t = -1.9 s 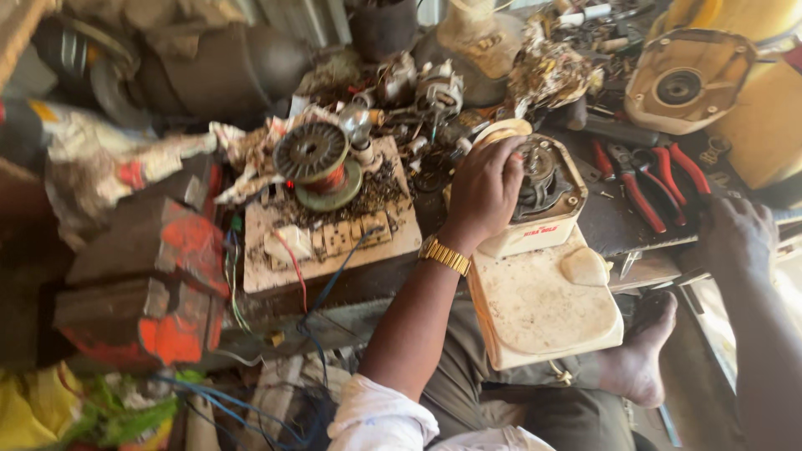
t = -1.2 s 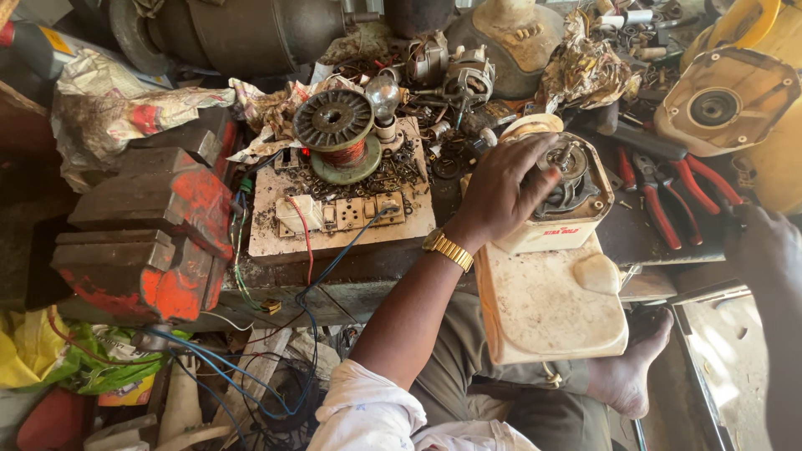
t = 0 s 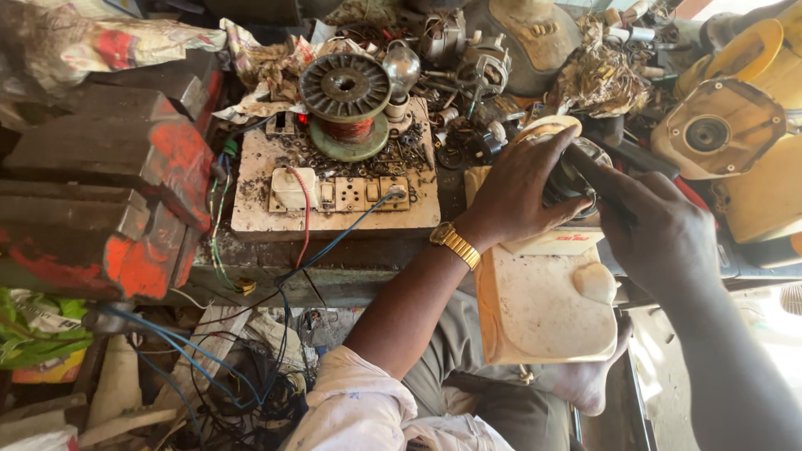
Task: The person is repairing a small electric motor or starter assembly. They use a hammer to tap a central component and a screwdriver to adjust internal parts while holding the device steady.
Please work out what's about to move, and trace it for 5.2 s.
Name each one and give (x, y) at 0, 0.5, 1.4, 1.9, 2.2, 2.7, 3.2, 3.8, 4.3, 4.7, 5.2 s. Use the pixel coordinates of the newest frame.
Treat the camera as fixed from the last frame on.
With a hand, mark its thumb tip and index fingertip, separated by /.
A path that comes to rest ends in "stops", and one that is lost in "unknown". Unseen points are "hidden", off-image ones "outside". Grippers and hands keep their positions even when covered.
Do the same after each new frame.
dark flat metal file: (594, 173) (599, 183) (591, 164) (591, 163) (598, 167) (594, 159) (594, 159) (592, 158) (595, 163) (655, 195) (623, 180)
left hand: (587, 205)/(572, 125) (585, 202)/(571, 123) (578, 196)/(562, 114) (578, 197)/(563, 115) (581, 194)/(566, 114) (580, 193)/(565, 113) (577, 191)/(560, 112) (576, 195)/(564, 115) (579, 195)/(565, 116) stops
right hand: (603, 199)/(589, 165) (603, 202)/(586, 161) (584, 185)/(577, 146) (587, 184)/(582, 148) (600, 187)/(591, 155) (594, 182)/(589, 150) (598, 184)/(586, 143) (590, 181)/(581, 146) (589, 182)/(579, 145) (654, 226)/(651, 181) (620, 198)/(611, 165)

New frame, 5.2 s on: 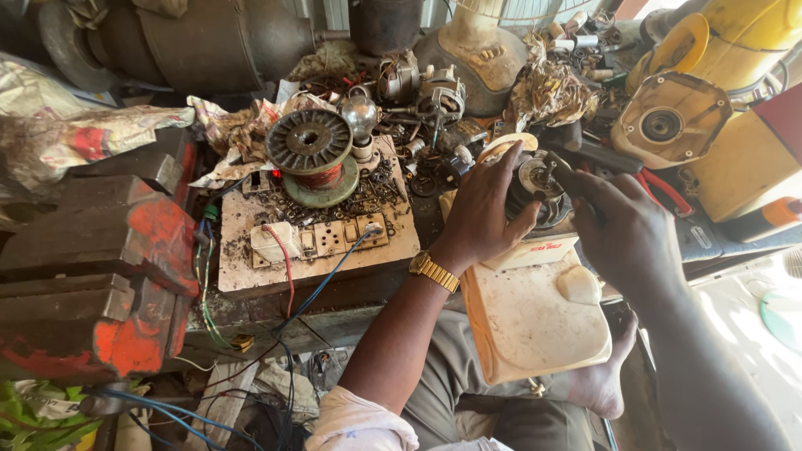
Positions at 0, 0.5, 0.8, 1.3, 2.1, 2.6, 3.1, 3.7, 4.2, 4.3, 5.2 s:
dark flat metal file: (578, 185) (576, 184) (558, 163) (559, 162) (575, 187) (579, 186) (559, 168) stops
right hand: (579, 202)/(564, 173) (578, 201)/(563, 175) (563, 183)/(556, 158) (564, 184)/(558, 158) (578, 204)/(561, 176) (579, 204)/(564, 174) (570, 189)/(559, 166) (569, 188)/(559, 162) (563, 179)/(558, 157) (569, 186)/(558, 165) (568, 183)/(564, 162)

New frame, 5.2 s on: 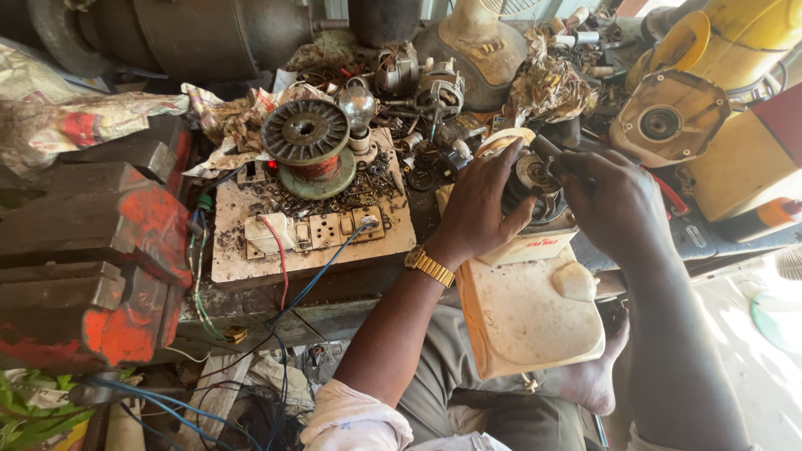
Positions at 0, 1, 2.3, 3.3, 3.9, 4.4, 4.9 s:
dark flat metal file: (555, 159) (551, 157) (558, 156) (571, 172) (568, 169) (558, 160) (555, 160)
right hand: (566, 177)/(562, 156) (564, 175)/(558, 154) (562, 177)/(549, 147) (575, 196)/(564, 168) (569, 192)/(562, 167) (562, 179)/(549, 151) (559, 179)/(556, 158)

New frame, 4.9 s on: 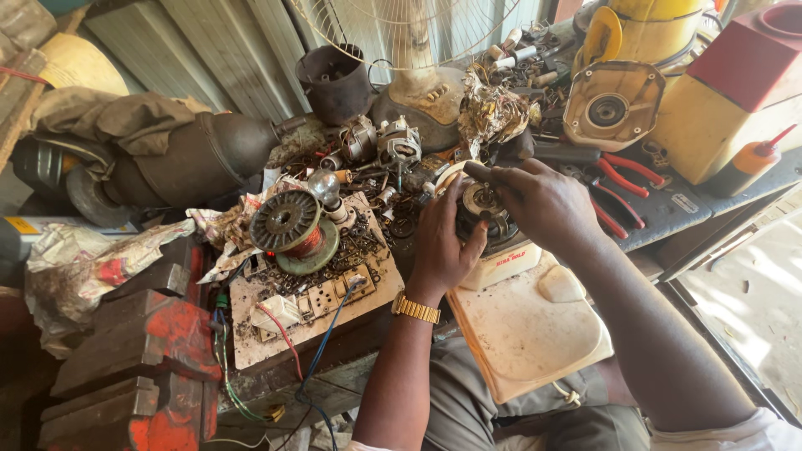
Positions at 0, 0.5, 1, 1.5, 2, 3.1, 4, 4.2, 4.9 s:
dark flat metal file: (490, 177) (492, 178) (492, 177) (493, 176) (492, 177) (499, 184) (505, 188) (488, 180) (491, 182)
right hand: (498, 192)/(492, 174) (499, 194)/(492, 175) (500, 194)/(492, 174) (500, 193)/(491, 174) (501, 193)/(493, 174) (514, 199)/(501, 183) (519, 205)/(509, 182) (500, 195)/(493, 178) (501, 197)/(495, 179)

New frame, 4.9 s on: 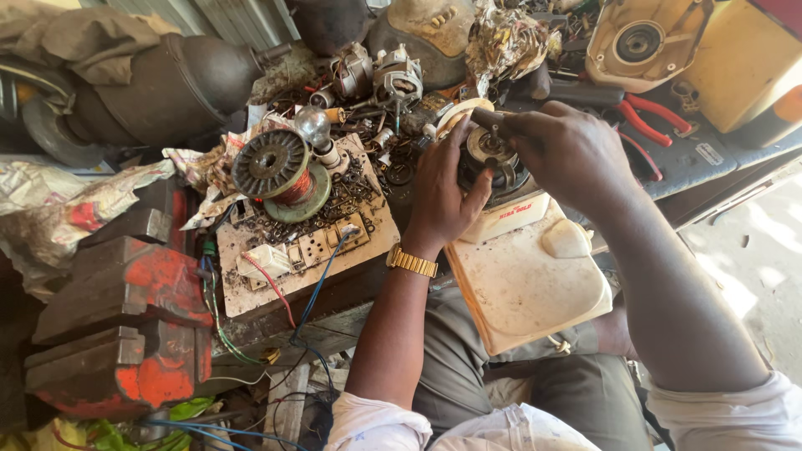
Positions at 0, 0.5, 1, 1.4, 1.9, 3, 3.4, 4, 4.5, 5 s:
dark flat metal file: (500, 124) (508, 125) (520, 134) (519, 134) (536, 155) stops
right hand: (510, 142)/(505, 121) (516, 145)/(499, 116) (526, 152)/(523, 134) (522, 150)/(518, 131) (540, 175)/(547, 148) (535, 181)/(552, 146) stops

